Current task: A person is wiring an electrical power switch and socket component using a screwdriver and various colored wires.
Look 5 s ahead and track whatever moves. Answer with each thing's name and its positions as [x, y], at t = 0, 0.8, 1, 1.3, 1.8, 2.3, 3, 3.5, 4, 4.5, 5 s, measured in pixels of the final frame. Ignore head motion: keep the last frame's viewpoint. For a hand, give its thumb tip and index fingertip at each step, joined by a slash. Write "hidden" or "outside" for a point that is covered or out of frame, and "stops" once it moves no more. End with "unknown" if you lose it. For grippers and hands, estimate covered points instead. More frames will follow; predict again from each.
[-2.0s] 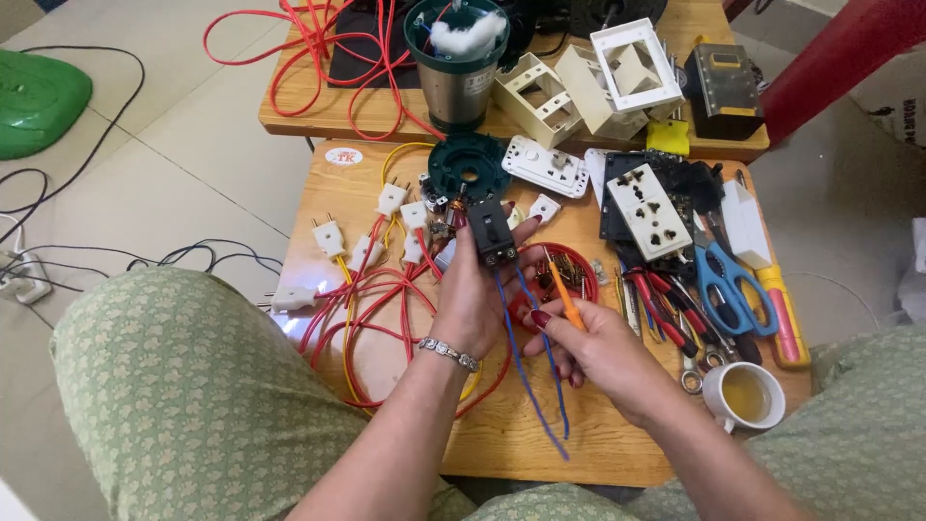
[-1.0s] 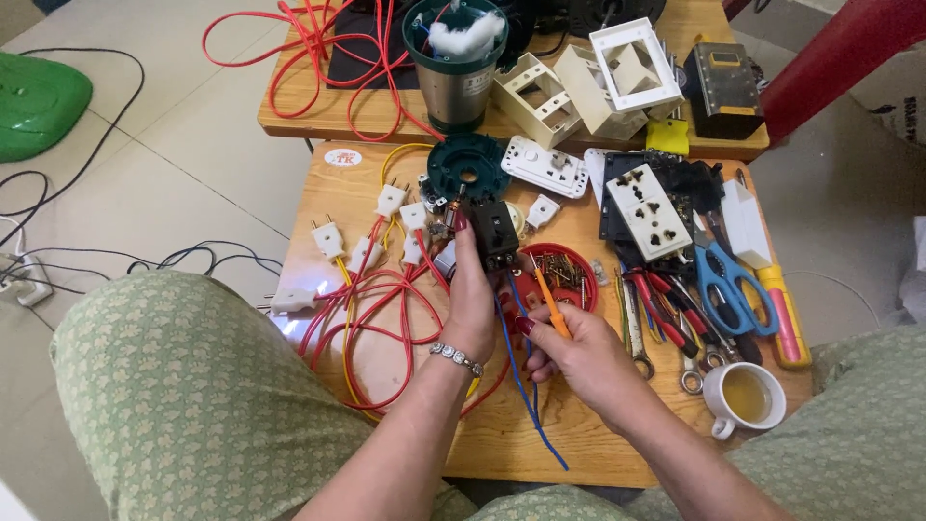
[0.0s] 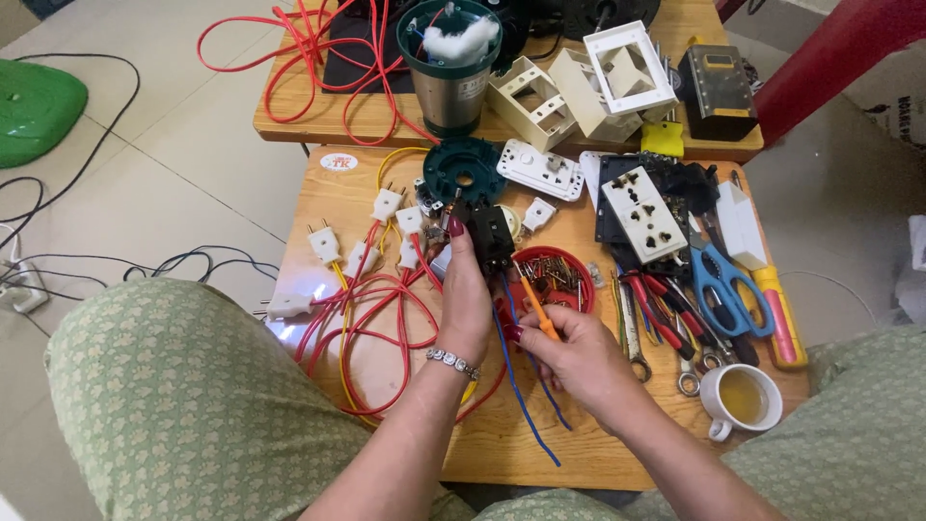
black power switch: [491, 237] [497, 238] [499, 238] [502, 238] [503, 239] [502, 239] [506, 251] [504, 258] [508, 259] stops
orange screwdriver: [537, 305] [548, 304] [543, 304] [543, 303] [539, 303] [562, 287] [577, 279] [570, 286] [567, 290] stops
short blue wire: [537, 362] [526, 355] [523, 358] [521, 358] [519, 361] [513, 361] [506, 379] [513, 384] stops
longer blue wire: [511, 375] [516, 368] [516, 371] [514, 370] [509, 371] [497, 376] [489, 391] [495, 396] stops
left hand: [452, 223]/[510, 264] [460, 221]/[517, 262] [463, 215]/[515, 247] [468, 215]/[527, 255] [470, 229]/[498, 229] [465, 220]/[501, 258] [483, 245]/[506, 264] [479, 251]/[506, 264] [487, 246]/[497, 245] [495, 245]/[508, 254] [491, 244]/[511, 267]
right hand: [518, 332]/[519, 332] [523, 332]/[521, 324] [520, 335]/[520, 328] [520, 335]/[518, 328] [521, 333]/[523, 330] [548, 312]/[543, 304] [607, 296]/[601, 286] [600, 299]/[598, 283] [593, 300]/[587, 292] [594, 302]/[587, 292] [595, 296]/[591, 299]

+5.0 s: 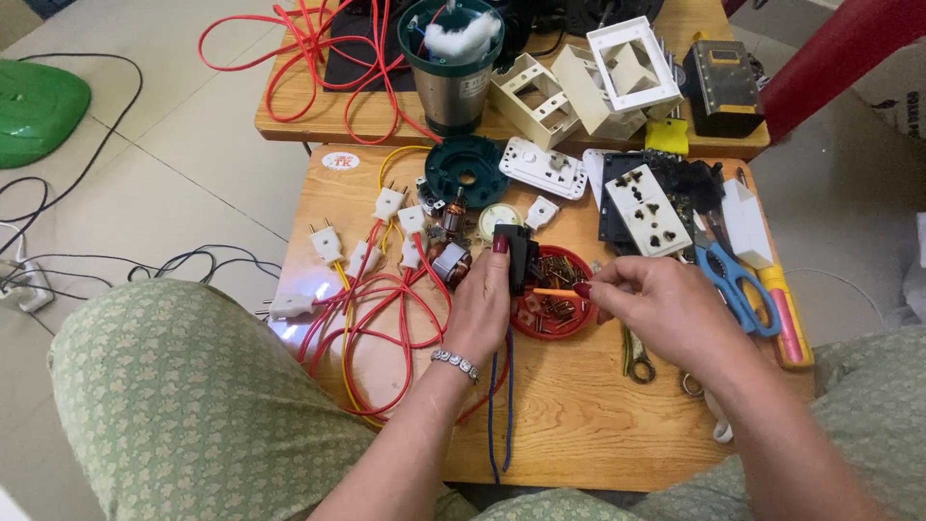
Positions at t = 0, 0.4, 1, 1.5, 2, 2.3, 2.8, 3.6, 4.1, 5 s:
right hand: [598, 294]/[594, 297] [601, 308]/[596, 294] [585, 307]/[589, 298] [601, 295]/[596, 298] [596, 309]/[595, 301] [605, 304]/[600, 305] [605, 303]/[593, 300] [597, 308]/[585, 303] [596, 313]/[580, 317] [600, 307]/[590, 319]

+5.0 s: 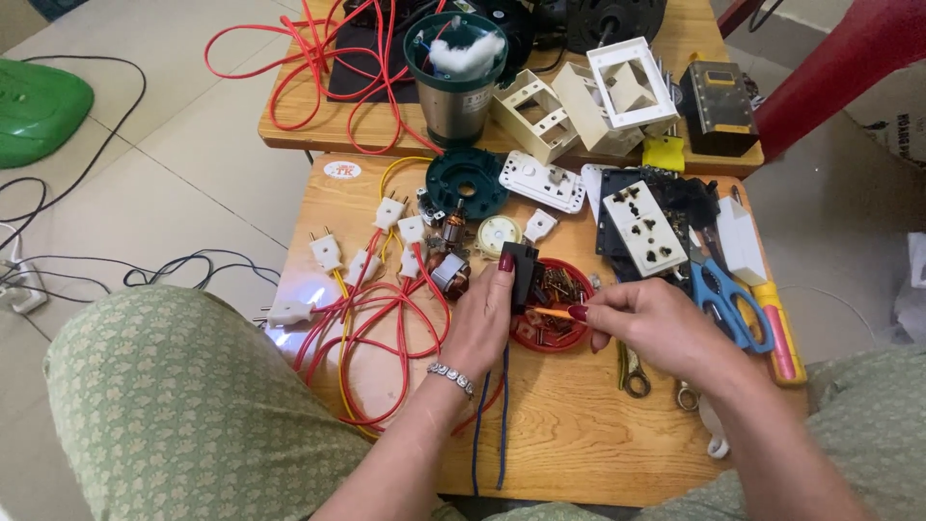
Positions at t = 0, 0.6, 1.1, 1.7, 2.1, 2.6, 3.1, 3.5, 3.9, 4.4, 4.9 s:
black power switch: [521, 276] [520, 274] [523, 275] [517, 265] [483, 245] [482, 247] [485, 247] [488, 243] [488, 238] [505, 226] [508, 230]
orange screwdriver: [558, 313] [565, 312] [565, 314] [572, 308] [545, 293] [540, 294] [544, 294] [550, 292] [548, 288] [559, 290] [558, 283]
short blue wire: [505, 405] [505, 403] [507, 404] [509, 392] [560, 366] [556, 372] [560, 380] [557, 375] [556, 363] [560, 362] [559, 348]
longer blue wire: [479, 412] [479, 412] [481, 411] [482, 403] [511, 388] [526, 384] [526, 380] [537, 375] [524, 371] [539, 368] [537, 366]
left hand: [502, 257]/[518, 280] [505, 256]/[519, 276] [507, 259]/[518, 284] [500, 246]/[518, 277] [447, 227]/[498, 256] [447, 231]/[495, 252] [449, 234]/[502, 263] [448, 222]/[535, 263] [462, 224]/[499, 242] [548, 274]/[515, 230] [534, 276]/[519, 232]
right hand: [597, 321]/[587, 333] [596, 326]/[583, 320] [597, 328]/[581, 320] [606, 329]/[587, 316] [526, 330]/[533, 326] [527, 320]/[522, 327] [528, 323]/[522, 334] [535, 319]/[525, 327] [533, 314]/[524, 328] [541, 305]/[530, 319] [542, 300]/[536, 303]

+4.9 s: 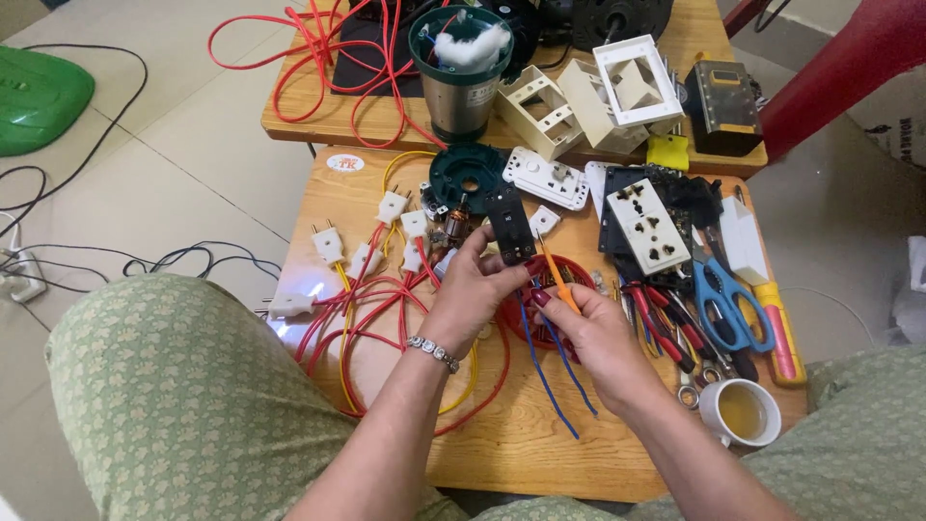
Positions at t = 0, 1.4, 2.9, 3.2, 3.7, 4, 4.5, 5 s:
black power switch: [509, 226] [499, 237] [515, 255] stops
orange screwdriver: [558, 279] [570, 273] [564, 290] [562, 293] [572, 292] [564, 296] [575, 297] [565, 296]
short blue wire: [558, 344] [541, 352] [512, 376] [514, 378] [516, 377] [514, 381] [514, 378] [520, 383]
longer blue wire: [537, 362] [531, 373] [504, 387] [504, 390] stops
left hand: [535, 272]/[520, 228] [514, 282]/[511, 264] [516, 301]/[511, 283] stops
right hand: [542, 296]/[536, 299] [595, 299]/[583, 283] [587, 305]/[581, 295] [592, 300]/[580, 307] [598, 309]/[584, 299] [594, 305]/[584, 304] [594, 319]/[572, 298] [600, 307]/[578, 309]

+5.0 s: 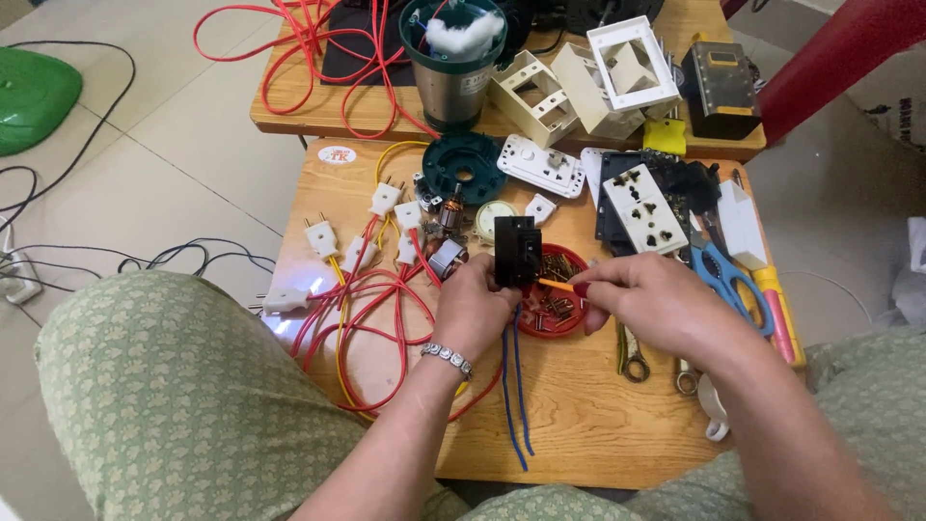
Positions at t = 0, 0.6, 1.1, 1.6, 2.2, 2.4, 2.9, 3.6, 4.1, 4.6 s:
black power switch: [517, 250] [520, 251] [520, 249] [520, 244] [496, 233] [493, 232] [502, 225] [495, 230] [492, 222] [502, 225]
orange screwdriver: [563, 287] [559, 285] [559, 284] [561, 279] [579, 258] [567, 268] [559, 269] [568, 261] [564, 261] [550, 266]
short blue wire: [518, 375] [519, 374] [520, 372] [539, 365] [567, 350] [573, 347] [577, 345] [557, 343] [493, 361] [493, 358]
longer blue wire: [505, 386] [504, 387] [501, 385] [504, 378] [531, 373] [535, 365] [545, 365] [521, 362] [465, 381] [466, 375]
left hand: [512, 295]/[509, 280] [513, 296]/[512, 282] [510, 293]/[510, 278] [515, 290]/[516, 258] [516, 274]/[505, 251] [520, 270]/[509, 245] [529, 266]/[516, 230] [527, 266]/[508, 239] [517, 266]/[499, 233] [521, 270]/[505, 228]
right hand: [598, 297]/[576, 300] [587, 295]/[570, 303] [587, 295]/[570, 303] [595, 285]/[582, 288] [573, 283]/[569, 292] [539, 299]/[550, 301] [542, 291]/[546, 285] [550, 282]/[550, 280] [588, 288]/[575, 295] [582, 289]/[564, 274]

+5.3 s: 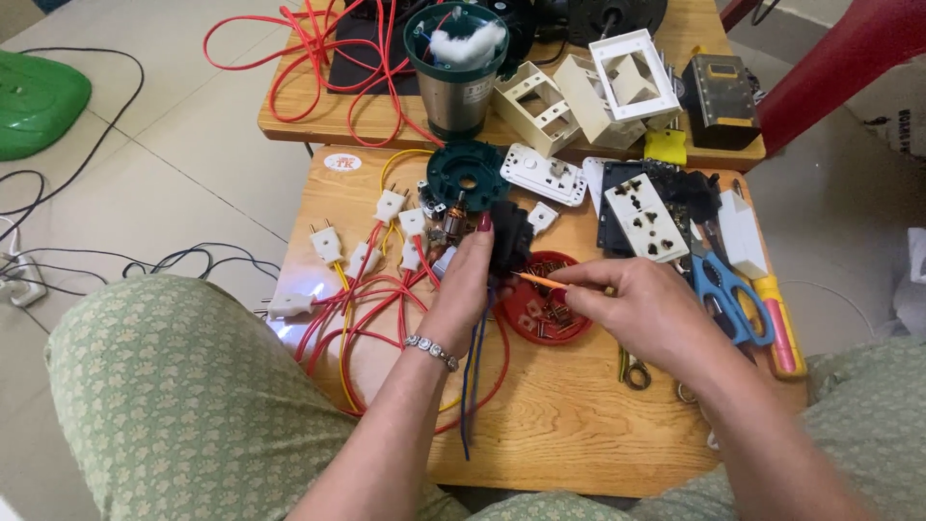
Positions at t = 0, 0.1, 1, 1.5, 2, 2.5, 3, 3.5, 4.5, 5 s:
black power switch: [508, 240] [507, 241] [510, 247] [504, 244] [508, 244] [509, 249] [508, 251] [511, 256] [514, 267] [505, 259]
orange screwdriver: [547, 282] [546, 283] [539, 295] [533, 289] [538, 290] [538, 297] [544, 296] [540, 303] [542, 313] [534, 308]
short blue wire: [476, 373] [478, 373] [461, 388] [465, 379] [469, 384] [472, 390] [471, 392] [472, 400] [472, 407] [464, 403]
longer blue wire: [464, 384] [462, 384] [457, 407] [461, 399] [467, 404] [469, 409] [469, 410] [471, 418] [470, 424] [461, 420]
left hand: [483, 222]/[501, 238] [484, 226]/[505, 247] [501, 234]/[511, 261] [485, 228]/[501, 255] [498, 232]/[509, 268] [497, 235]/[506, 272] [496, 235]/[506, 269] [504, 243]/[513, 276] [505, 254]/[513, 281] [495, 246]/[506, 277]
right hand: [574, 300]/[559, 283] [567, 302]/[557, 287] [566, 312]/[546, 296] [561, 302]/[539, 284] [574, 299]/[552, 305] [560, 319]/[549, 305] [572, 317]/[553, 298] [572, 318]/[552, 307] [570, 320]/[550, 318] [551, 323]/[541, 310]

